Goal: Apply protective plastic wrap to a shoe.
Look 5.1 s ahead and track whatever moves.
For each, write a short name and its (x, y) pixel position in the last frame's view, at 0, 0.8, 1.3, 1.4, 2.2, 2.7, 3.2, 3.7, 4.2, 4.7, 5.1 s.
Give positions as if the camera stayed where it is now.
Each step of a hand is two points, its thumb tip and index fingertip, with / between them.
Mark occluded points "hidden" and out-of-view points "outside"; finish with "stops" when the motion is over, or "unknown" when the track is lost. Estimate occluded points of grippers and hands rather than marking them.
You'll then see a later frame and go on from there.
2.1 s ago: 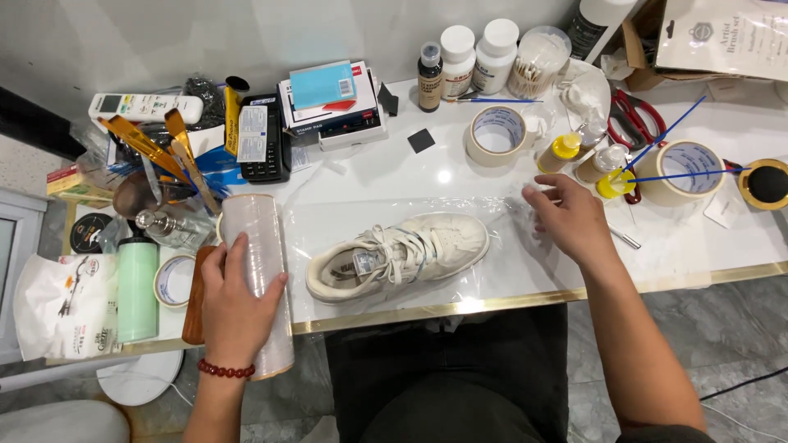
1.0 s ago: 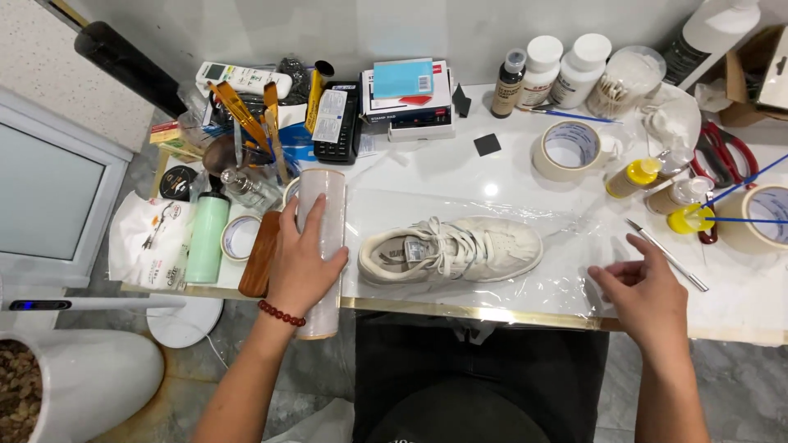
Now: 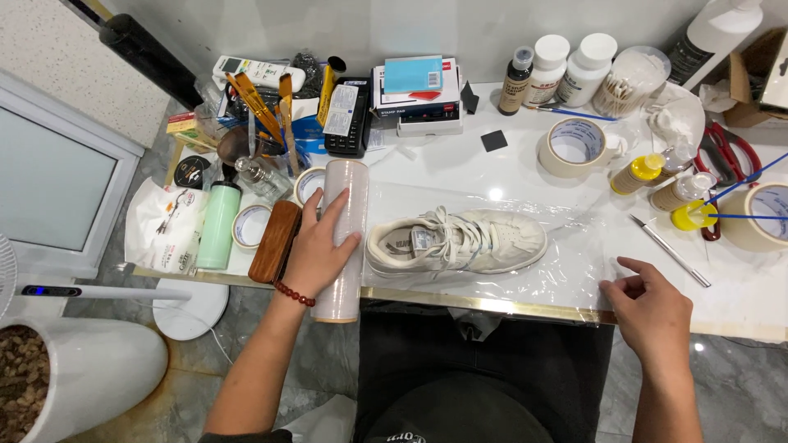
roll of clear plastic wrap: (341, 240) (306, 244) (302, 242) (305, 243) (391, 218) (421, 215) (440, 207) (509, 215) (519, 198) (548, 236) (563, 267)
left hand: (356, 237)/(345, 190) (326, 244)/(289, 197) (317, 239)/(282, 199) (309, 237)/(285, 200) (371, 205)/(361, 173) (364, 218)/(362, 193) (379, 234)/(350, 206) (382, 239)/(354, 205) (380, 239)/(357, 205) (382, 240)/(362, 205) (383, 241)/(366, 206)
right hand: (606, 285)/(620, 263) (550, 279)/(558, 250) (432, 278)/(418, 248) (434, 274)/(419, 248) (436, 274)/(422, 243) (429, 218)/(419, 224) (458, 218)/(440, 218) (506, 241)/(535, 174) (557, 205)/(533, 168) (588, 221)/(538, 203) (579, 236)/(541, 213)

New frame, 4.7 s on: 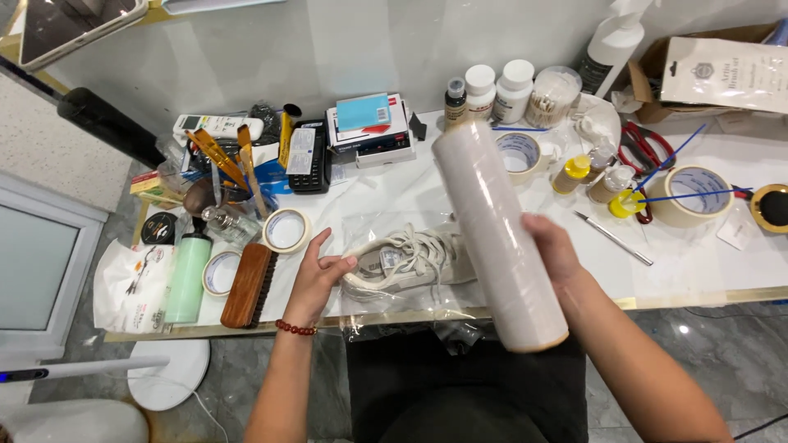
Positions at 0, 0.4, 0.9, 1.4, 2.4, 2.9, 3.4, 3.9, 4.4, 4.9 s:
roll of clear plastic wrap: (499, 235) (514, 259) (605, 231) (632, 228) (633, 219) (633, 218) (631, 220) (622, 222) stops
left hand: (353, 261)/(331, 231) (354, 262)/(336, 232) (353, 262)/(337, 234) (351, 260)/(336, 237) (570, 273)/(581, 264) (590, 261)/(607, 255) (547, 262)/(549, 257) (480, 263)/(484, 255) (488, 255)/(484, 253) (475, 262)/(485, 229)
right hand: (527, 217)/(487, 208) (519, 229)/(490, 216) (589, 229)/(605, 185) (620, 222)/(614, 177) (621, 200)/(605, 166) (621, 200)/(609, 170) (617, 201)/(604, 170) (608, 200)/(609, 169) (606, 204)/(611, 173) (606, 209)/(613, 175)

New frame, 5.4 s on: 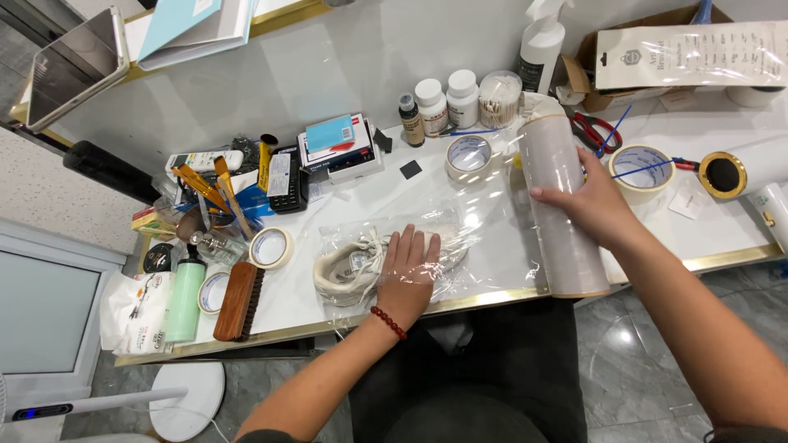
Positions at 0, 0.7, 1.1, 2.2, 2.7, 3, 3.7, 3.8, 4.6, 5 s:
roll of clear plastic wrap: (561, 204) (569, 222) (545, 239) (561, 229) (558, 236) (561, 237) (561, 224) (557, 216) (435, 259) (430, 258)
white sneaker: (390, 260) (390, 260) (390, 260) (390, 260) (390, 260) (393, 262) (384, 272) (378, 276) (389, 240) (362, 255)
left hand: (426, 264)/(434, 236) (451, 285)/(431, 241) (452, 286)/(430, 239) (448, 290)/(431, 243) (378, 301)/(372, 283) (332, 260)/(321, 248) (310, 293)/(302, 260) (294, 302)/(296, 265) (291, 303)/(330, 264) (267, 319)/(302, 278)
right hand: (535, 196)/(564, 150) (527, 223)/(589, 143) (512, 247)/(502, 187) (534, 236)/(514, 206) (532, 240)/(510, 211) (535, 240)/(513, 209) (527, 228)/(513, 194) (516, 222)/(507, 188) (436, 237)/(429, 219) (428, 226)/(422, 216)

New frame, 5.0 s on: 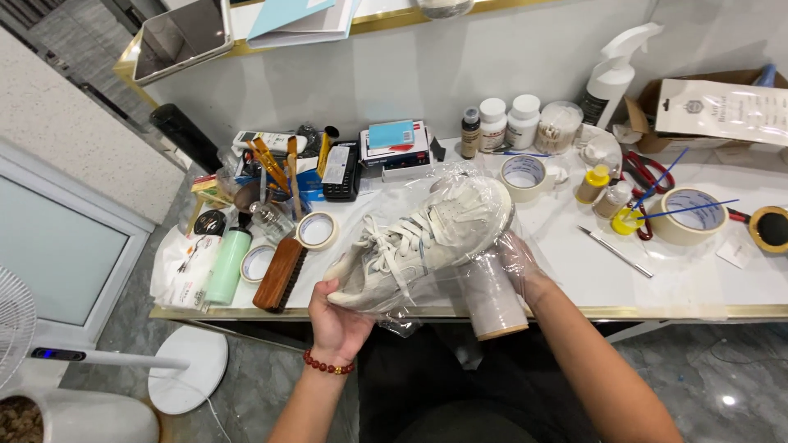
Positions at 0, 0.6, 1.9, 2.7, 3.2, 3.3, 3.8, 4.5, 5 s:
roll of clear plastic wrap: (479, 258) (462, 272) (427, 289) (397, 307) (345, 301) (332, 294) (319, 269) (354, 258) (353, 253)
white sneaker: (421, 241) (422, 229) (500, 201) (536, 207) (521, 227) (508, 234) (497, 263) (523, 246) (523, 246)
left hand: (333, 279)/(365, 251) (332, 270)/(368, 247) (413, 250)/(404, 238) (395, 311)/(353, 294) (347, 316)/(324, 286) (329, 314)/(316, 281) (312, 286)/(309, 252) (351, 269)/(335, 240) (347, 266)/(338, 225)
right hand: (485, 227)/(475, 219) (478, 222)/(456, 229) (544, 206)/(495, 182) (573, 221)/(530, 191) (564, 240)/(532, 212) (558, 240)/(523, 211) (576, 242)/(572, 228) (611, 244)/(614, 237) (638, 262)/(639, 251)

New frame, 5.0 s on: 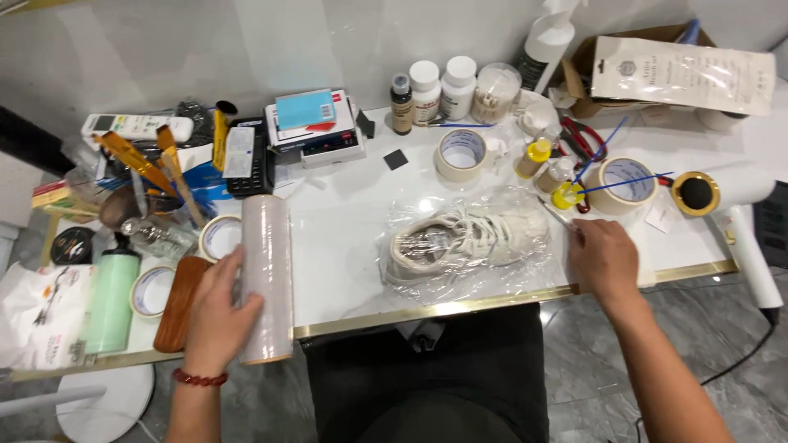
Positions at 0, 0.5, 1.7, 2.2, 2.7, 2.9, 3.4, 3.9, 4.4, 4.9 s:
roll of clear plastic wrap: (266, 278) (274, 271) (278, 272) (279, 270) (276, 270) (278, 271) (280, 272) (280, 271) (278, 269) (274, 272)
silver craft knife: (566, 223) (376, 280) (338, 239) (329, 234) (325, 238) (327, 241) (331, 224) (330, 257) (340, 335) (366, 365)
left hand: (261, 295)/(238, 247) (303, 238)/(302, 214) (306, 234)/(307, 207) (303, 232)/(306, 207) (302, 231)/(304, 207) (301, 231)/(303, 207) (301, 228)/(296, 211) (302, 230)/(296, 210) (301, 230)/(297, 212) (296, 236)/(297, 206)
right hand: (574, 233)/(573, 222) (400, 304)/(386, 265) (339, 246)/(342, 233) (339, 245)/(337, 227) (334, 236)/(339, 236) (332, 240)/(337, 236) (336, 223)/(340, 228) (336, 258)/(345, 264) (354, 344)/(363, 346) (382, 375)/(378, 361)

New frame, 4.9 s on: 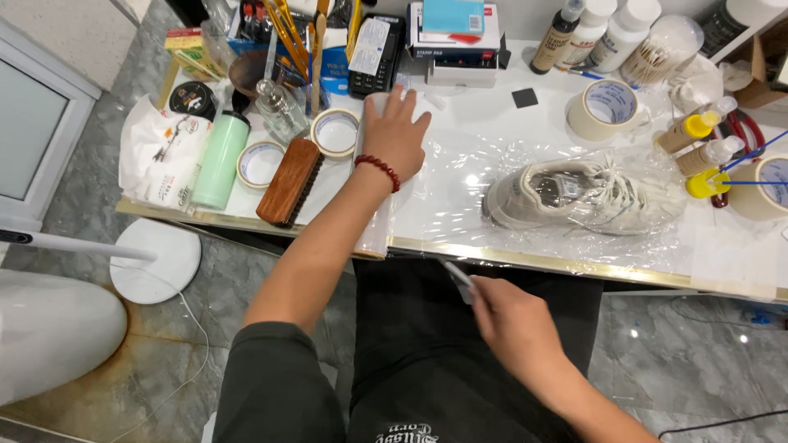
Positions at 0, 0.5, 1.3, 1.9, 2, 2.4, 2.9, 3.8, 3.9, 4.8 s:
roll of clear plastic wrap: (378, 176) (364, 174) (349, 158) (347, 172) (345, 177) (342, 181) (331, 170) (324, 168) (319, 167) (272, 175)
silver craft knife: (468, 282) (481, 248) (474, 253) (448, 137) (441, 136) (463, 96) (453, 217) (448, 253) (447, 254) (435, 203)
left hand: (412, 146)/(420, 116) (388, 174)/(343, 111) (370, 161)/(326, 93) (368, 172)/(323, 114) (367, 173)/(321, 117) (363, 177)/(318, 125) (349, 169)/(295, 118) (344, 166)/(283, 109) (338, 166)/(276, 111) (289, 177)/(216, 120)
right hand: (474, 298)/(472, 284) (484, 257)/(485, 239) (478, 262)/(478, 242) (466, 137)/(452, 140) (464, 133)/(449, 135) (477, 104)/(465, 101) (461, 221)/(461, 218) (456, 266)/(452, 258) (456, 269)/(451, 259) (440, 221)/(438, 200)

